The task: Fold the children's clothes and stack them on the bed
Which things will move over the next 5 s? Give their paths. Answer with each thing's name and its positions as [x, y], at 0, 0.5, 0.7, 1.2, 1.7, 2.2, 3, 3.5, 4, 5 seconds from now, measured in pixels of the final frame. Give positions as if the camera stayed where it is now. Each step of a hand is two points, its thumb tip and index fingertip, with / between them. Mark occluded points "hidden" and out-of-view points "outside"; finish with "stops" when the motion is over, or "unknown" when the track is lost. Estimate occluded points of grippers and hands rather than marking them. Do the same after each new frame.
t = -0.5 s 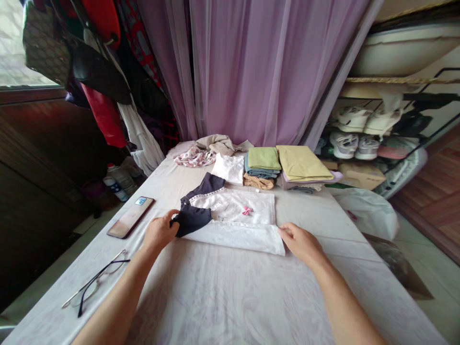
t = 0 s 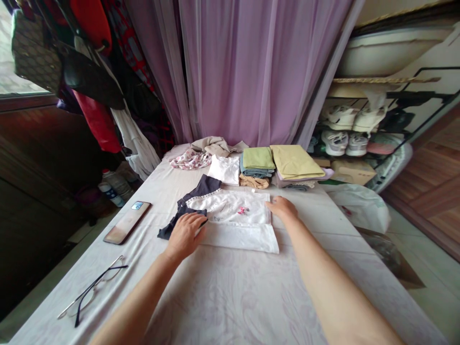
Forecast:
left hand: [204, 227]/[207, 219] [220, 236]/[221, 222] [220, 235]/[221, 222] [220, 235]/[222, 222] [221, 236]/[222, 222] [221, 237]/[222, 223] [182, 218]/[182, 218] [182, 215]/[181, 204] [176, 220]/[176, 208] [179, 225]/[180, 214]
right hand: [265, 202]/[270, 204] [255, 194]/[253, 197] [255, 203]/[257, 203] [271, 206]/[270, 208] [274, 218]/[272, 219] [265, 229]/[264, 225] [265, 233]/[266, 230] [271, 231]/[273, 219] [269, 232]/[273, 221] [272, 234]/[274, 223]

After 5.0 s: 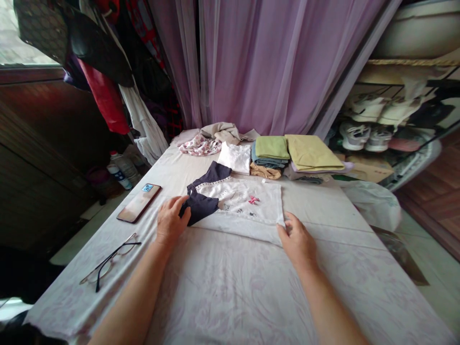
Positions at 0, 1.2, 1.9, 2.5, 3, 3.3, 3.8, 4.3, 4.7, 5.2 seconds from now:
left hand: [190, 208]/[191, 198] [216, 229]/[214, 230] [224, 237]/[225, 217] [220, 233]/[221, 214] [210, 220]/[213, 215] [209, 220]/[212, 215] [209, 220]/[212, 216] [209, 220]/[213, 216] [208, 219]/[213, 216] [181, 218]/[179, 214]
right hand: [282, 223]/[285, 213] [254, 236]/[249, 236] [241, 242]/[239, 224] [263, 239]/[261, 224] [280, 216]/[283, 219] [281, 215]/[284, 219] [280, 188]/[284, 184] [279, 184]/[283, 180] [258, 210]/[254, 210] [215, 197]/[212, 196]

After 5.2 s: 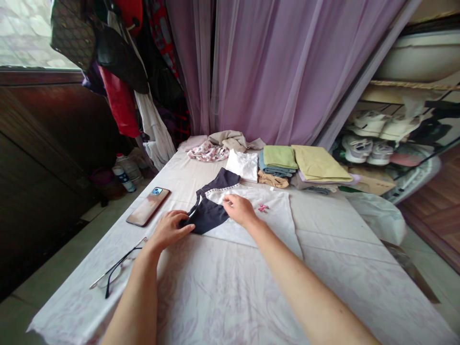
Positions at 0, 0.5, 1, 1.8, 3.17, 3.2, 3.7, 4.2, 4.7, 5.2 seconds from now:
left hand: [192, 223]/[189, 219] [192, 223]/[189, 226] [187, 224]/[187, 224] [222, 235]/[224, 220] [218, 237]/[221, 236] [218, 237]/[220, 236] [194, 215]/[196, 214] [199, 206]/[193, 208] [199, 199]/[194, 196] [204, 187]/[201, 186]
right hand: [226, 203]/[222, 202] [210, 205]/[209, 203] [230, 213]/[221, 216] [228, 203]/[230, 206] [224, 218]/[215, 211] [224, 221]/[216, 212] [228, 224]/[223, 212] [256, 221]/[252, 213] [263, 222]/[258, 216] [263, 224]/[258, 219]

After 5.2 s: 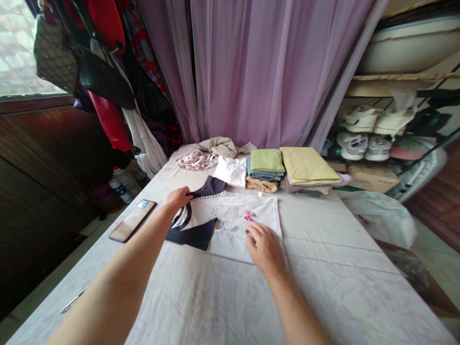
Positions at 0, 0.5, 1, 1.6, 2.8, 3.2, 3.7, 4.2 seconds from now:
white children's T-shirt with navy sleeves: [226, 219] [227, 221] [227, 225] [226, 225] [222, 229] stops
left hand: [191, 198]/[189, 196] [204, 187]/[198, 191] [210, 179]/[208, 181] [196, 194]/[197, 194] [194, 224]/[197, 221] [193, 217]/[197, 215] [193, 218]/[198, 215] [194, 223]/[200, 223]
right hand: [248, 234]/[244, 229] [271, 213]/[267, 206] [272, 200]/[273, 199] [277, 216]/[272, 213] [247, 235]/[245, 219] [231, 234]/[224, 227] [210, 239]/[201, 238] [204, 235]/[194, 234]

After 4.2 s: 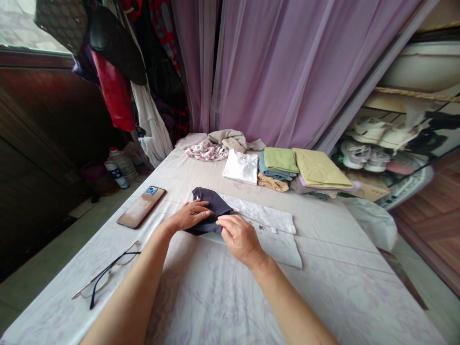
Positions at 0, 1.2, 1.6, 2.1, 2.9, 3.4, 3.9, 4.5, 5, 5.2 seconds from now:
left hand: [209, 213]/[212, 214] [200, 219]/[203, 221] [204, 207]/[207, 200] [201, 210]/[204, 200] [211, 209]/[217, 205] [223, 224]/[220, 204] [237, 232]/[234, 212] [234, 227]/[232, 210] [235, 224]/[234, 213] [210, 208]/[210, 205]
right hand: [225, 227]/[214, 225] [225, 196]/[220, 211] [222, 212]/[220, 201] [222, 204]/[221, 207] [224, 210]/[220, 210] [239, 225]/[234, 226] [248, 224]/[241, 227] [297, 227]/[293, 218] [288, 218]/[288, 215] [298, 221]/[291, 219]

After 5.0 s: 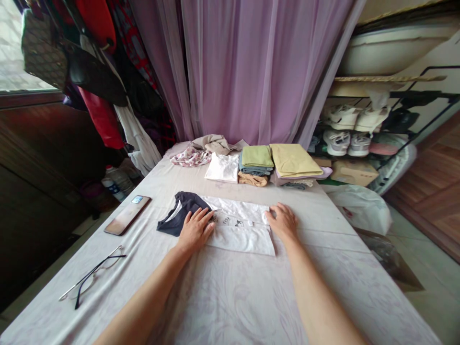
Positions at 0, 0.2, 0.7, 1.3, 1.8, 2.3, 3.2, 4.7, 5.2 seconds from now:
white children's T-shirt with navy sleeves: [217, 223] [217, 224] [218, 225] [218, 226] [218, 224] [217, 223] [212, 218] [194, 211] [209, 180]
left hand: [212, 222]/[213, 212] [188, 210]/[190, 207] [177, 207]/[174, 210] [176, 206]/[172, 210] [211, 229]/[211, 215] [258, 260]/[254, 223] [247, 217]/[253, 211] [162, 215]/[164, 210] [162, 215]/[165, 210]
right hand: [267, 211]/[268, 209] [276, 214]/[271, 212] [270, 222]/[270, 222] [272, 222]/[270, 224] [265, 217]/[271, 211] [263, 217]/[265, 209] [256, 206]/[252, 202] [206, 203]/[208, 198] [210, 197]/[202, 192]

